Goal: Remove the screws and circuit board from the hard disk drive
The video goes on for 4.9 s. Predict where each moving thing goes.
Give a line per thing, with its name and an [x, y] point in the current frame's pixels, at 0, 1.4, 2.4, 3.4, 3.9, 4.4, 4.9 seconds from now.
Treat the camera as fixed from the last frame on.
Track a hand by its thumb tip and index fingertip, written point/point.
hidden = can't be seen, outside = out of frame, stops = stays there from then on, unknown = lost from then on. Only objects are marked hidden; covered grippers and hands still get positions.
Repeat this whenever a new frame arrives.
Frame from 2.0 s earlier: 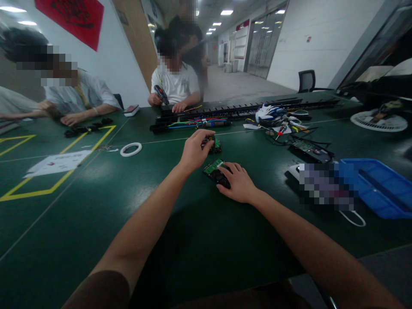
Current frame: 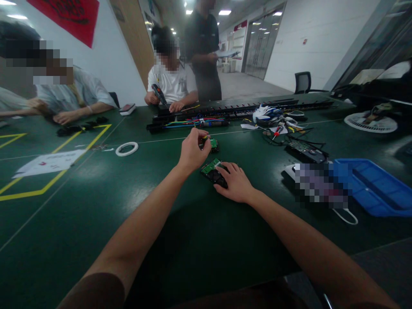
yellow and black screwdriver: [204, 141] [210, 143] [213, 145] [214, 149] stops
black hard drive with green circuit board: [215, 174] [216, 174] [220, 180] [220, 185] stops
left hand: [209, 141]/[207, 136] [210, 136]/[214, 134] [216, 137]/[218, 138] [218, 139]/[221, 141] [223, 143]/[226, 144] [221, 141]/[217, 142] [219, 140]/[215, 142]
right hand: [216, 185]/[216, 168] [216, 185]/[216, 168] [222, 167]/[221, 168] [218, 175]/[219, 174] [220, 176]/[219, 175] [220, 176]/[219, 174] [222, 173]/[219, 174]

